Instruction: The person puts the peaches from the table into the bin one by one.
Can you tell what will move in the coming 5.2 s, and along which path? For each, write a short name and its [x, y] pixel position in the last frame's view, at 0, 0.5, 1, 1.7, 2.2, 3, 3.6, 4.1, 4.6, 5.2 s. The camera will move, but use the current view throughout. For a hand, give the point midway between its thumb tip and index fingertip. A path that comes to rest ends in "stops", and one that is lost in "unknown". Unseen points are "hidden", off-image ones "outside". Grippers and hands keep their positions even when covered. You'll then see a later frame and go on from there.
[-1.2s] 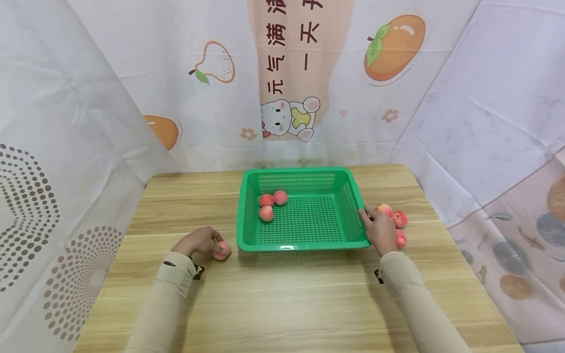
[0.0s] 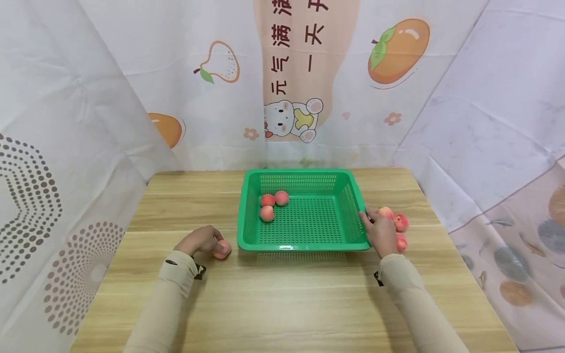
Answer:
pink peach: [222, 249] [222, 236] [218, 207] [237, 189] [254, 184] [279, 181] [283, 199] [284, 208] [283, 214] [282, 213]
left hand: [228, 250] [226, 235] [222, 207] [241, 187] [259, 184] [284, 181] [287, 200] [288, 212] [285, 217] [287, 212]

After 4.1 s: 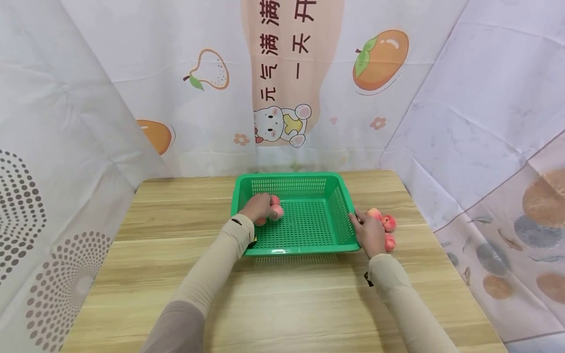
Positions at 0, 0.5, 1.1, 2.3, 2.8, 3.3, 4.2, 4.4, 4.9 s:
left hand: [280, 215] [277, 220] [278, 215] [267, 193] [250, 180] [233, 188] [239, 196] stops

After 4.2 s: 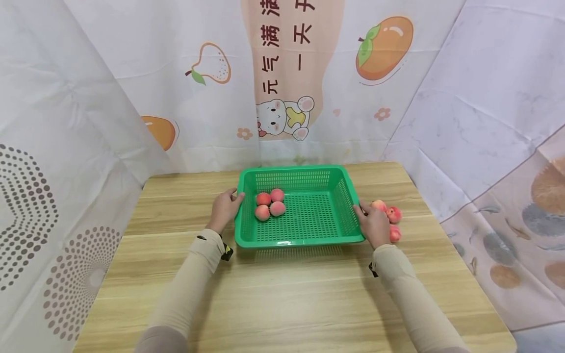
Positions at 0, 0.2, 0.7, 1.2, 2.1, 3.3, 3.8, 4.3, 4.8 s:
red peach: [395, 214] [395, 214] [395, 214] [395, 214] [395, 214] [393, 214] [393, 213] [394, 206] [395, 189]
right hand: [364, 203] [364, 204] [364, 203] [364, 203] [395, 203] [396, 210] [398, 211] [398, 202] [401, 188]

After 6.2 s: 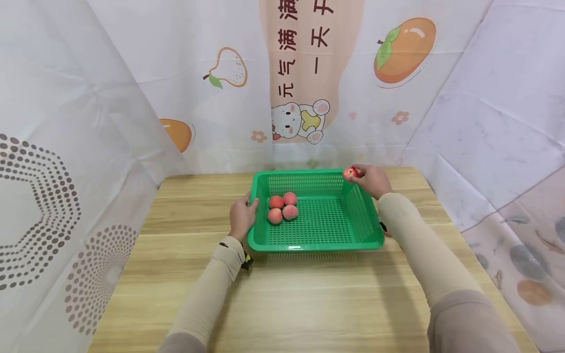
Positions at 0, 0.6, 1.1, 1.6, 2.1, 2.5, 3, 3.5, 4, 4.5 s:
red peach: [351, 174] [332, 180] [322, 189] [320, 197] stops
right hand: [357, 173] [336, 179] [326, 188] [322, 197] [323, 198] [326, 194] [331, 185] [347, 176] [366, 173] [385, 181]

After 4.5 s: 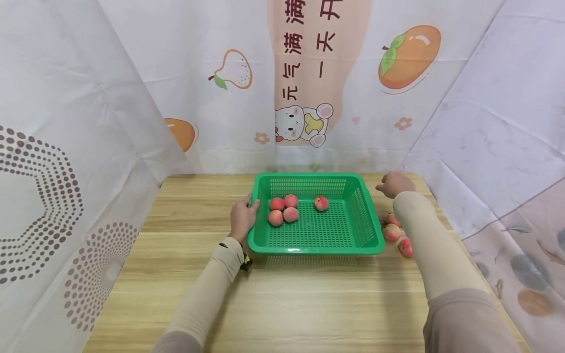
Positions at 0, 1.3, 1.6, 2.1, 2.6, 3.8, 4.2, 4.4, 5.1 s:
yellow-pink peach: [392, 220] [391, 219] [390, 219] [392, 219] [392, 217] [389, 201] [387, 196] [384, 193] [373, 182]
right hand: [387, 185] [399, 221] [397, 222] [398, 220] [397, 218] [396, 198] [392, 191] [390, 188] [378, 177]

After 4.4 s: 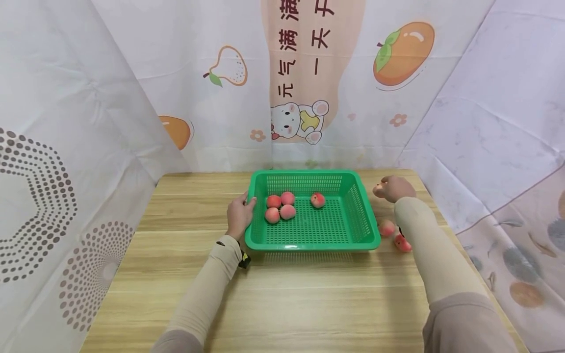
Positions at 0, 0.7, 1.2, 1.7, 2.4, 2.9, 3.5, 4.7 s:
yellow-pink peach: [380, 190] [369, 179] [359, 172] [349, 175] [338, 188] [334, 197] stops
right hand: [386, 185] [374, 174] [364, 170] [354, 173] [342, 185] [337, 194] [337, 197] [340, 184]

